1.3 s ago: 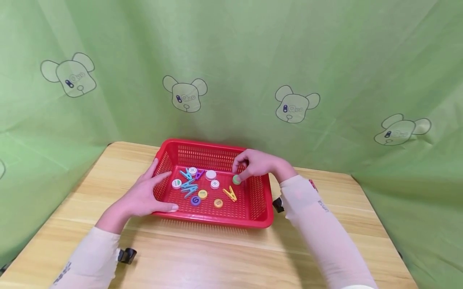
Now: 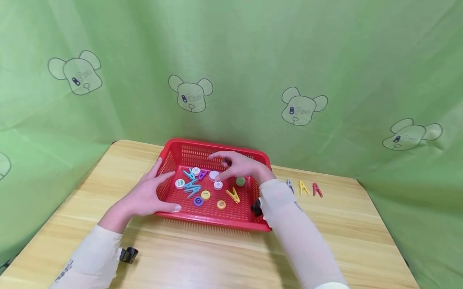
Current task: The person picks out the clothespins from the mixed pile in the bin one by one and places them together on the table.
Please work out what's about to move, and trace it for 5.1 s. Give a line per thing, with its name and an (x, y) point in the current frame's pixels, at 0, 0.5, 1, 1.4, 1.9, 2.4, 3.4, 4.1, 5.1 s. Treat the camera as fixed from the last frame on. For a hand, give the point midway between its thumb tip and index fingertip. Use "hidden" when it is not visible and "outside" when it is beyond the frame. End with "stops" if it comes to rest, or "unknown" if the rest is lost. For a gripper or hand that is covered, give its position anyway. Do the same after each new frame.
right hand: (223, 167) (215, 175) (213, 189) (212, 189) (215, 189) (210, 187) (204, 187) stops

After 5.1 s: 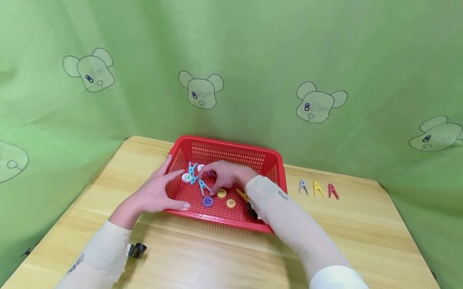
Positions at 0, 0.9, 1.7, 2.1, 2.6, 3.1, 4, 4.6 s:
light blue clothespin: (203, 187) (216, 175) (229, 165) (241, 163) (256, 169) (268, 172) (285, 179) (297, 187)
right hand: (216, 185) (229, 176) (242, 167) (254, 165) (269, 171) (282, 175) (298, 181) (310, 188)

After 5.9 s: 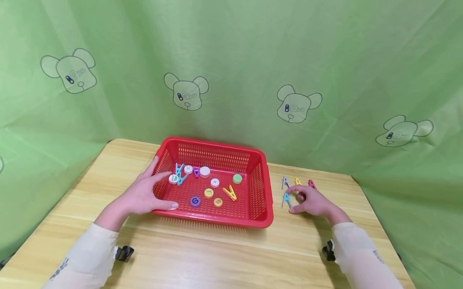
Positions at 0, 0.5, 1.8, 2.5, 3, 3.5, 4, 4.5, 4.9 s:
right hand: (298, 200) (300, 198) (258, 170) (241, 167) (229, 164) (219, 166) (212, 168) (212, 172) (211, 174)

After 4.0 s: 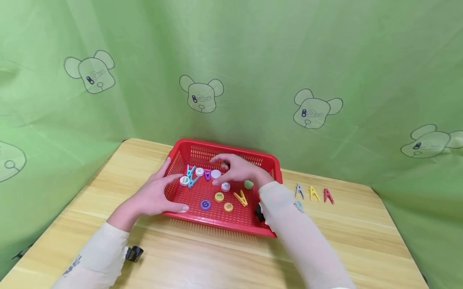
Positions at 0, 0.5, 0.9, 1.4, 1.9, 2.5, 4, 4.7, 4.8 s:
purple clothespin: (208, 174) (208, 174) (208, 174) (208, 174) (205, 175) (205, 175) (204, 170) (207, 160) (209, 159)
right hand: (224, 172) (223, 176) (223, 177) (221, 177) (217, 174) (213, 174) (213, 170) (217, 160) (220, 159)

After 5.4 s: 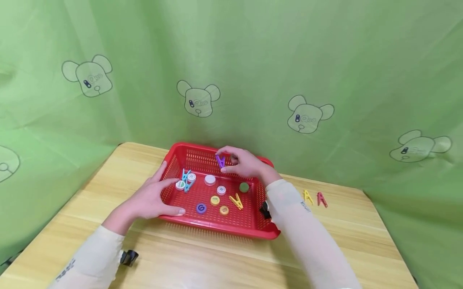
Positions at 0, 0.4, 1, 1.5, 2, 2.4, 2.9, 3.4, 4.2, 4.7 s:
purple clothespin: (221, 161) (225, 160) (239, 161) (257, 167) (272, 172) (283, 180) (296, 192) (310, 207) (312, 217) (311, 217)
right hand: (230, 161) (235, 161) (249, 162) (265, 167) (280, 172) (292, 181) (305, 194) (318, 207) (319, 215) (326, 216)

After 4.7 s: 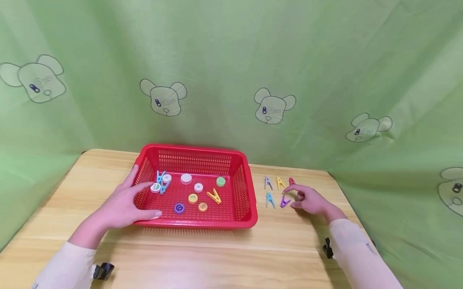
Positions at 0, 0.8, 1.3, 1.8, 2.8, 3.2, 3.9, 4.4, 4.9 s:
right hand: (298, 199) (299, 204) (297, 207) (296, 207) (293, 187) (267, 164) (233, 168) (211, 162) (208, 168)

